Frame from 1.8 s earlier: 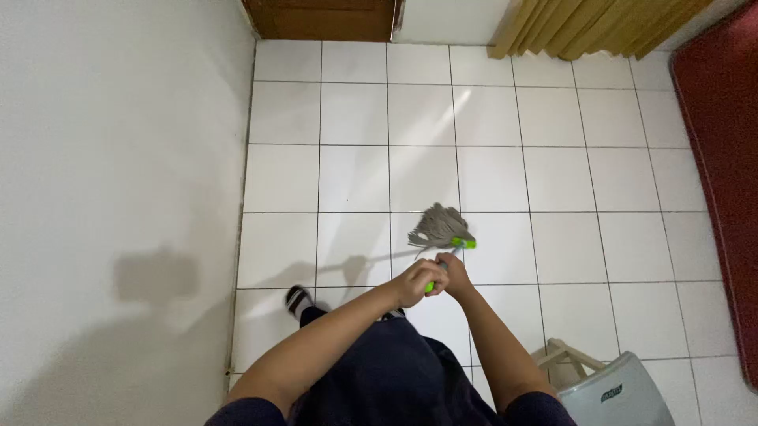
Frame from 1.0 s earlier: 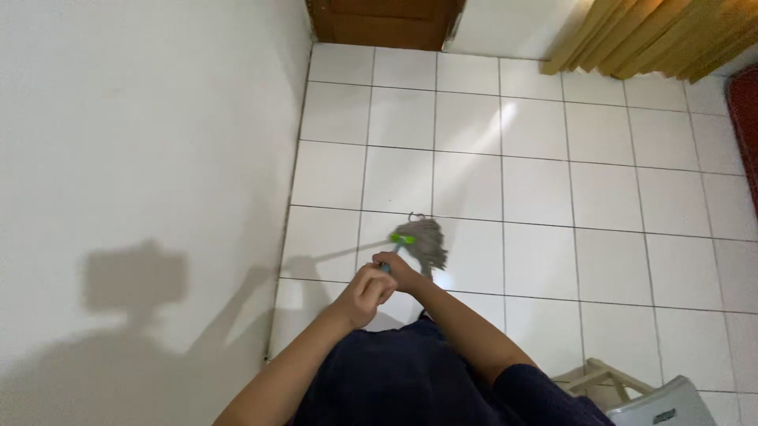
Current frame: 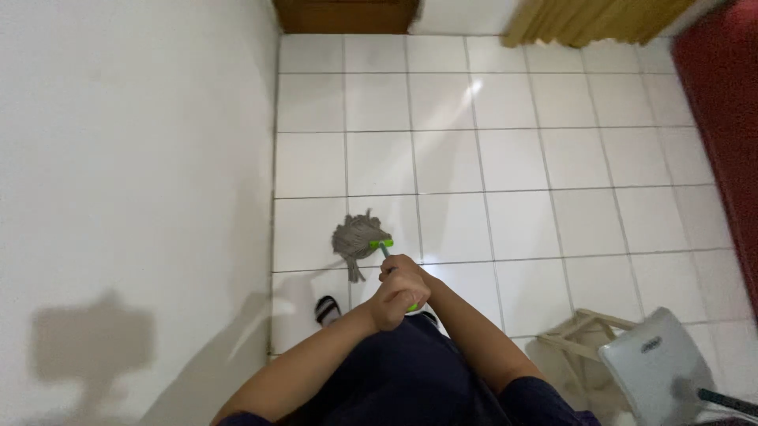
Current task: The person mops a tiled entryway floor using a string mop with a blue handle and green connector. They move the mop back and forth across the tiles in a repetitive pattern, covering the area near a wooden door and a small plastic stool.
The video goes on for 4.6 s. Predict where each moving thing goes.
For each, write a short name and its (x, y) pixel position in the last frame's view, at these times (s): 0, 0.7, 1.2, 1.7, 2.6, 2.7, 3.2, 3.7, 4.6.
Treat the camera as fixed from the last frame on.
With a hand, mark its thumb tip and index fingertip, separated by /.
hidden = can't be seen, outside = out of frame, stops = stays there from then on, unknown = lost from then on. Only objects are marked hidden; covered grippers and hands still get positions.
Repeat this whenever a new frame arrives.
string mop with blue handle: (380, 245) (530, 286) (456, 260) (296, 268) (494, 274) (516, 274) (472, 257) (301, 231) (433, 211)
left hand: (423, 293)/(404, 313) (493, 303)/(480, 318) (404, 308)/(403, 323) (352, 342)/(333, 360) (472, 292)/(460, 321) (477, 293)/(460, 319) (431, 270)/(411, 300) (335, 272)/(328, 297) (412, 258)/(400, 265)
right hand: (376, 278)/(385, 282) (477, 291)/(481, 298) (402, 286)/(409, 293) (300, 312)/(316, 310) (447, 293)/(453, 298) (455, 287)/(461, 298) (419, 279)/(419, 280) (295, 272)/(307, 275) (403, 254)/(411, 256)

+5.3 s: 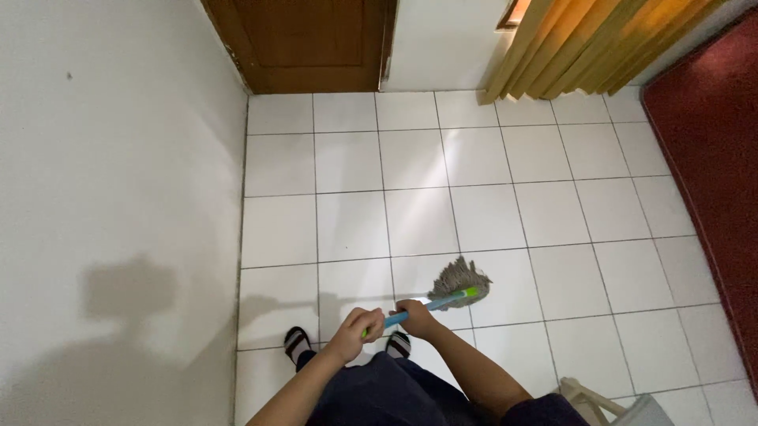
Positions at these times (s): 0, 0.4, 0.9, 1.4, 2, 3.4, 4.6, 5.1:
string mop with blue handle: (463, 293) (338, 266) (227, 273) (354, 252) (472, 251) (301, 217) (369, 198) (220, 185)
left hand: (377, 311)/(369, 335) (307, 328)/(304, 328) (284, 339)/(268, 355) (346, 290)/(334, 306) (408, 258)/(386, 282) (317, 233)/(299, 253) (346, 220)/(329, 246) (292, 230)/(265, 255)
right hand: (389, 314)/(401, 321) (300, 307)/(318, 310) (246, 323)/(266, 317) (342, 293)/(348, 295) (409, 273)/(419, 276) (306, 264)/(311, 260) (342, 248)/(346, 244) (240, 243)/(258, 243)

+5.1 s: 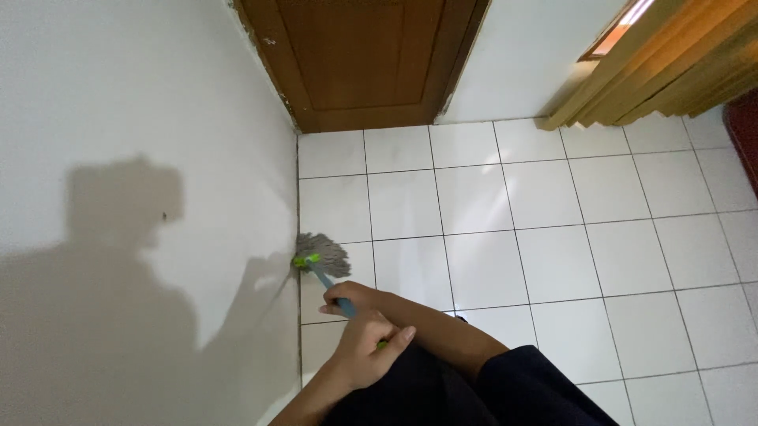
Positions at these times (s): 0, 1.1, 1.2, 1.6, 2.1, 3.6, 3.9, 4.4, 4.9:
string mop with blue handle: (310, 262) (545, 242) (553, 242) (501, 230) (345, 226) (540, 205) (501, 208) (376, 190) (331, 184)
left hand: (412, 332)/(382, 360) (513, 272)/(492, 285) (511, 272)/(492, 288) (466, 258)/(449, 279) (393, 270)/(375, 300) (492, 230)/(475, 245) (440, 227)/(424, 248) (370, 216)/(356, 241) (421, 220)/(396, 241)
right hand: (322, 312)/(340, 311) (479, 267)/(485, 273) (480, 269)/(489, 275) (438, 263)/(453, 269) (333, 274)/(337, 270) (467, 242)/(480, 246) (430, 246)/(437, 247) (357, 243)/(361, 234) (346, 240)/(356, 237)

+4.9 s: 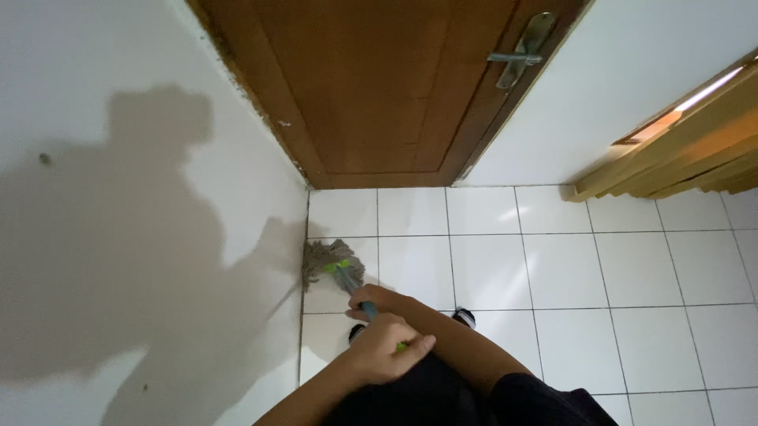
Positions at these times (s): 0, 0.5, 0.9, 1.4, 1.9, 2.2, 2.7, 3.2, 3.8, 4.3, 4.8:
string mop with blue handle: (339, 269) (465, 238) (540, 233) (446, 228) (329, 220) (361, 203) (485, 179) (524, 230) (344, 209) (350, 234) (488, 251)
left hand: (432, 343)/(403, 365) (528, 295)/(516, 308) (494, 276)/(474, 293) (422, 277)/(398, 295) (390, 289)/(367, 311) (421, 278)/(405, 294) (532, 267)/(500, 279) (511, 284)/(486, 301) (356, 304)/(335, 327) (398, 310)/(375, 325) (491, 298)/(465, 317)
right hand: (350, 318)/(361, 315) (450, 279)/(465, 283) (469, 268)/(483, 272) (395, 274)/(413, 276) (326, 282)/(348, 276) (361, 267)/(370, 266) (453, 244)/(470, 246) (472, 278)/(487, 282) (321, 284)/(338, 282) (345, 300)/(361, 298) (446, 290)/(459, 292)

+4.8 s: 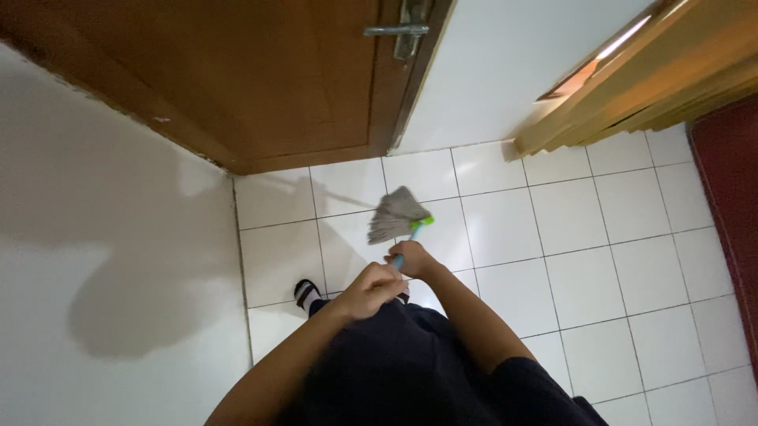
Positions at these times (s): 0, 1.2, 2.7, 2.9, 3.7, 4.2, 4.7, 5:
string mop with blue handle: (418, 225) (265, 259) (474, 288) (456, 293) (218, 343) (329, 318) (475, 295) (452, 323)
left hand: (405, 285)/(379, 304) (276, 348)/(259, 373) (434, 386)/(407, 397) (411, 387)/(382, 407) outside outside (423, 401)/(403, 416) outside
right hand: (385, 261)/(399, 262) (257, 311)/(274, 305) (415, 315)/(425, 310) (393, 315)/(402, 311) (252, 361)/(259, 361) (310, 347)/(321, 348) (416, 327)/(425, 323) (391, 348)/(406, 351)

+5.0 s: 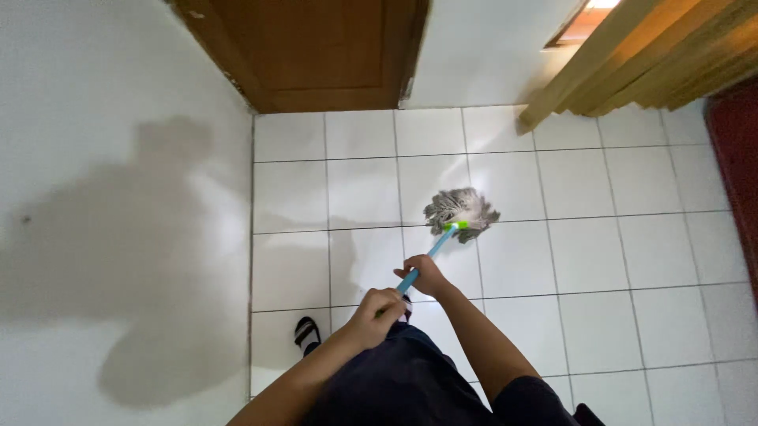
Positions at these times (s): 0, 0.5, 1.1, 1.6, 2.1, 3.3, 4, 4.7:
string mop with blue handle: (454, 228) (265, 263) (272, 277) (422, 269) (474, 282) (301, 299) (471, 301) (308, 338)
left hand: (406, 302)/(381, 326) (290, 351)/(270, 366) (243, 364)/(233, 377) (355, 326)/(339, 345) (420, 333)/(403, 361) (268, 425)/outside (414, 356)/(394, 381) outside
right hand: (394, 274)/(408, 276) (265, 312)/(287, 301) (263, 323)/(272, 319) (375, 300)/(377, 294) (412, 301)/(422, 300) (296, 349)/(297, 346) (417, 320)/(425, 317) (295, 371)/(310, 368)

